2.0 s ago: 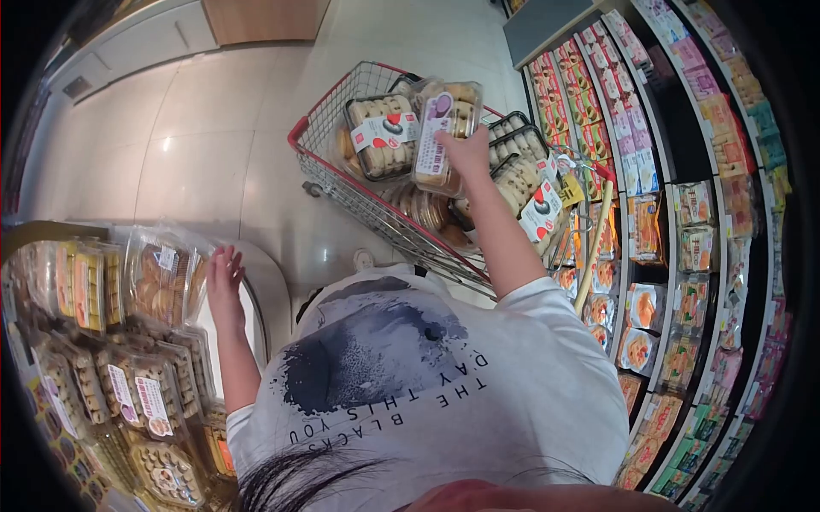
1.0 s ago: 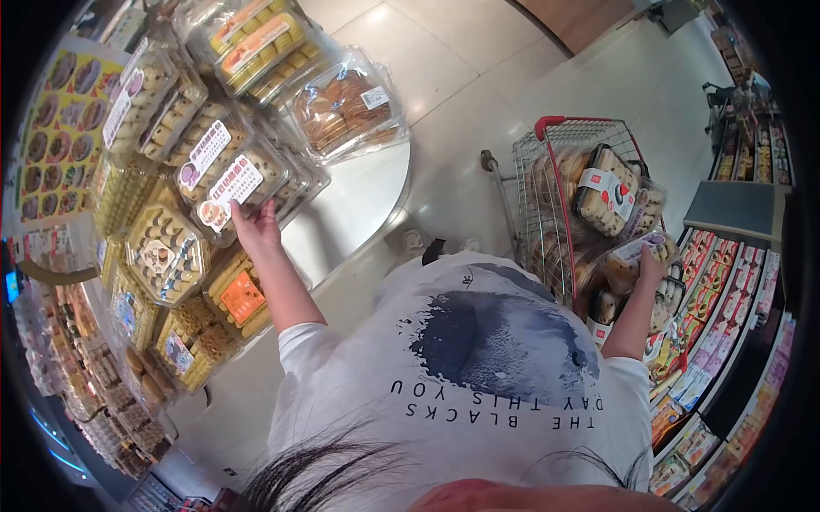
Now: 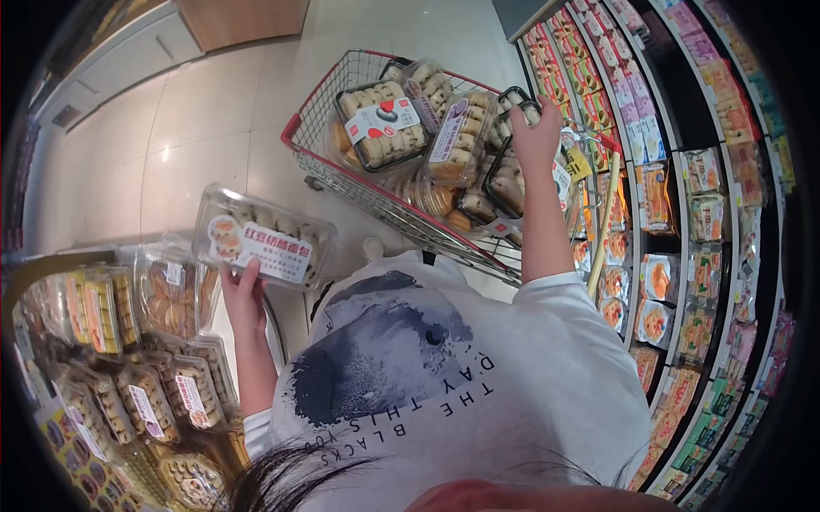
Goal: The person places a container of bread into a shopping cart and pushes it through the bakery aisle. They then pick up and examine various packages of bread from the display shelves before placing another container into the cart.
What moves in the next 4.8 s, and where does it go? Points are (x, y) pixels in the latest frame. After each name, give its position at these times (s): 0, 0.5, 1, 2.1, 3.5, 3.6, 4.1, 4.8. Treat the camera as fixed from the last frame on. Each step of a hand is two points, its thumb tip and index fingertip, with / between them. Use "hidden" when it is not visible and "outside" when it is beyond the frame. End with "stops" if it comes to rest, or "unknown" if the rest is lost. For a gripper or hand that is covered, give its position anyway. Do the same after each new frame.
red-trimmed wire shopping cart: (436, 166) (436, 166) (460, 166) (455, 168) (470, 160) (468, 157) (471, 159) (528, 155)
clear bread box with red-lettered label: (264, 237) (441, 90) (437, 105) (458, 164) stops
left hand: (252, 262)/(236, 248) (403, 97)/(385, 96) (401, 106)/(376, 104) (346, 119)/(336, 124) (411, 257)/(404, 252) (418, 257)/(411, 253) (460, 281)/(449, 275) (540, 281)/(529, 277)
right hand: (516, 109)/(541, 98) (643, 206)/(650, 211) (600, 240)/(597, 246) (599, 246)/(599, 251) (599, 197)/(599, 200) (598, 193)/(598, 197) (596, 180)/(592, 187) (613, 162)/(611, 151)

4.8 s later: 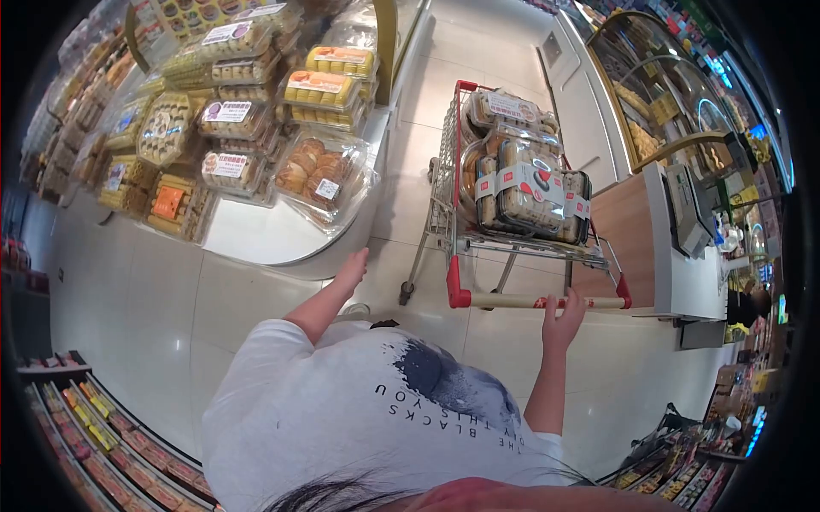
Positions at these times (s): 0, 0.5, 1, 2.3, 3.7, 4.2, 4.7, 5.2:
red-trimmed wire shopping cart: (519, 198) (527, 187) (522, 165) (562, 121) stops
clear clamshell of brown swirled buns: (316, 175) (316, 175) (347, 211) (511, 217) (473, 176) (361, 208) (348, 179) (358, 197)
clear clamshell of golden round buns: hidden hidden hidden (360, 212) (337, 178) stops
left hand: (366, 249)/(364, 256) (335, 241)/(333, 247) (355, 237)/(352, 245) (357, 248)/(357, 258) (389, 250)/(397, 224) (316, 251)/(308, 242) (292, 204)/(296, 204) (308, 224)/(305, 226)
right hand: (551, 294)/(563, 293) (538, 254)/(537, 263) (541, 238)/(541, 245) (564, 240)/(550, 218) (527, 197)/(528, 164) (501, 208)/(494, 184) (573, 224)/(563, 211) (521, 247)/(507, 243)

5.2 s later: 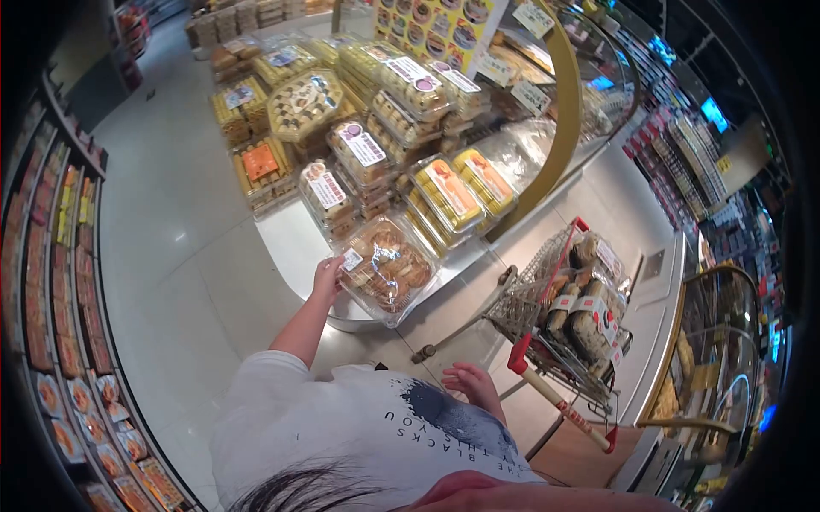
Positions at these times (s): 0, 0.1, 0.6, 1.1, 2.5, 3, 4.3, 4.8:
red-trimmed wire shopping cart: (574, 320) (574, 320) (574, 320) (574, 320) (574, 320) (574, 320) (579, 337) (586, 320)
clear clamshell of brown swirled buns: (386, 266) (386, 270) (388, 335) (337, 338) (273, 261) (280, 234) (307, 236) (307, 236)
left hand: (342, 254)/(340, 256) (340, 269)/(334, 270) (335, 354)/(321, 340) (280, 360)/(275, 345) (223, 274)/(221, 271) (237, 225)/(245, 230) (558, 385)/(574, 374) (582, 352)/(590, 345)
right hand: (462, 370)/(456, 363) (454, 371)/(447, 365) (427, 350)/(413, 345) (379, 348)/(365, 341) (382, 287)/(395, 303) (376, 321)/(392, 331) (594, 395)/(595, 403) (631, 389)/(625, 398)

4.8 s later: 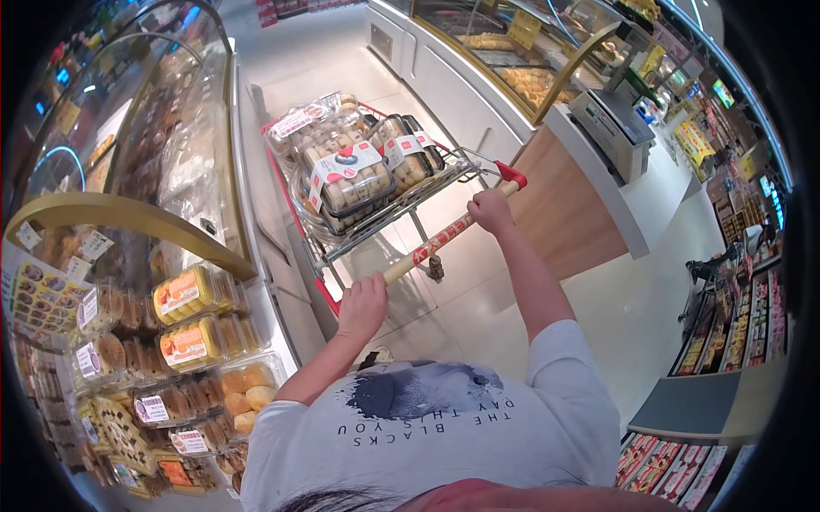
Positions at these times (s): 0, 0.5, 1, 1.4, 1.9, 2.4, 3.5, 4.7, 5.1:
red-trimmed wire shopping cart: (372, 186) (342, 150) (316, 129) (312, 99) (312, 77) (304, 62) (292, 36) (278, 29) (271, 29)
left hand: (380, 291)/(375, 282) (310, 222)/(303, 218) (276, 169)/(271, 170) (263, 128)/(259, 129) (272, 83)/(269, 81) (273, 61)/(270, 60) (274, 25)/(271, 24) (265, 17)/(264, 16) (263, 16)/(261, 15)
right hand: (470, 201)/(478, 209) (401, 161)/(425, 172) (361, 122)/(378, 134) (337, 89)/(353, 99) (338, 53)/(348, 59) (327, 33)/(336, 37) (312, 9)/(318, 11) (293, 2)/(297, 3) (288, 2)/(291, 3)

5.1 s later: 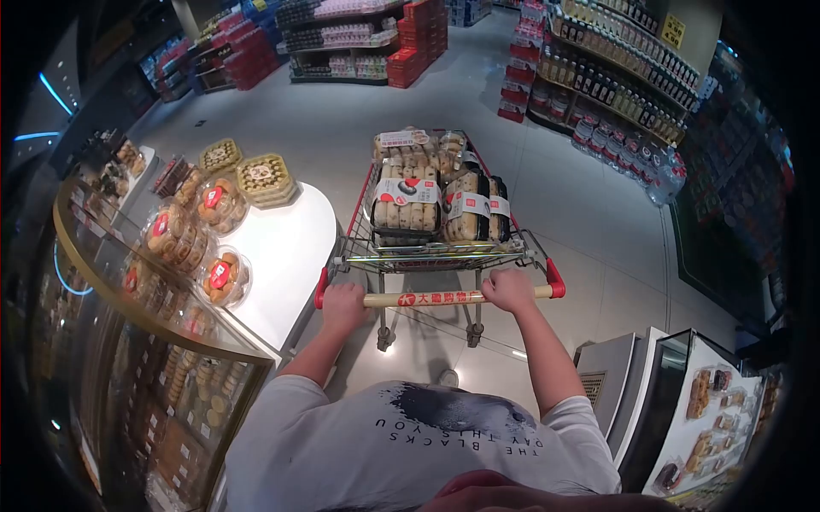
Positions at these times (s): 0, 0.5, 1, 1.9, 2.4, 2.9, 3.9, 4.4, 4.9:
red-trimmed wire shopping cart: (433, 220) (434, 162) (417, 125) (386, 99) (364, 93) (351, 90) (346, 92) (339, 97) (322, 98)
left hand: (365, 302)/(359, 299) (385, 238)/(380, 232) (388, 187)/(383, 180) (379, 140)/(375, 136) (371, 123)/(367, 121) (358, 118)/(354, 115) (355, 113)/(353, 111) (349, 115)/(346, 113) (329, 115)/(326, 113)
right hand: (487, 281)/(498, 286) (484, 205)/(492, 210) (468, 156)/(476, 159) (430, 111)/(436, 111) (411, 97)/(415, 97) (390, 92)/(395, 92) (382, 90)/(386, 89) (383, 93)/(386, 92) (365, 93)/(368, 93)

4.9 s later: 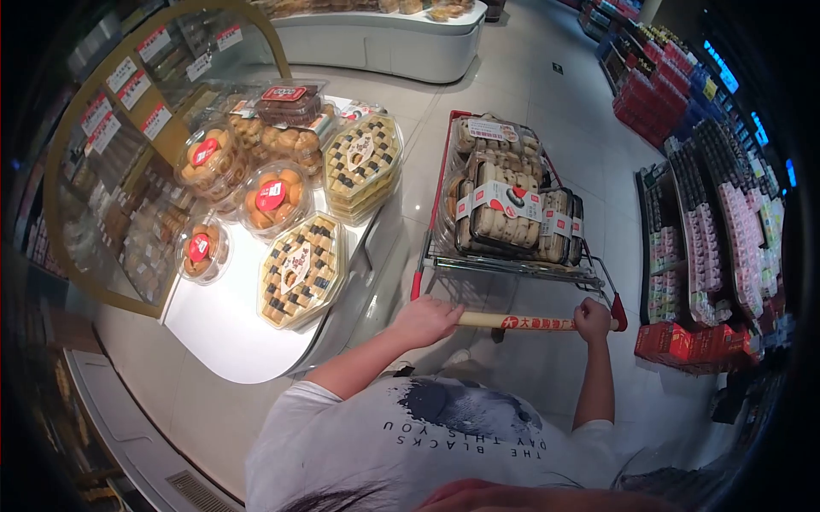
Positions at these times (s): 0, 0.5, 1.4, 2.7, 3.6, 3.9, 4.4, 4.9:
red-trimmed wire shopping cart: (510, 220) (509, 165) (497, 96) (503, 65) (490, 67) stops
black tray of red bean rolls: (505, 207) (505, 207) (505, 207) (505, 207) (486, 66) (469, 105) (451, 115) (417, 121)
left hand: (453, 326)/(458, 309) (443, 243)/(443, 228) (461, 145)/(456, 137) (499, 97)/(504, 89) (455, 87)/(445, 81) (461, 65)/(449, 66) (470, 66)/(447, 65) (460, 68)/(459, 50)
right hand: (578, 308)/(583, 311) (554, 235)/(559, 240) (546, 141)/(551, 144) (539, 76)/(542, 78) (500, 49)/(499, 51) (487, 40)/(482, 40) (479, 45)/(474, 45) (469, 55)/(444, 45)

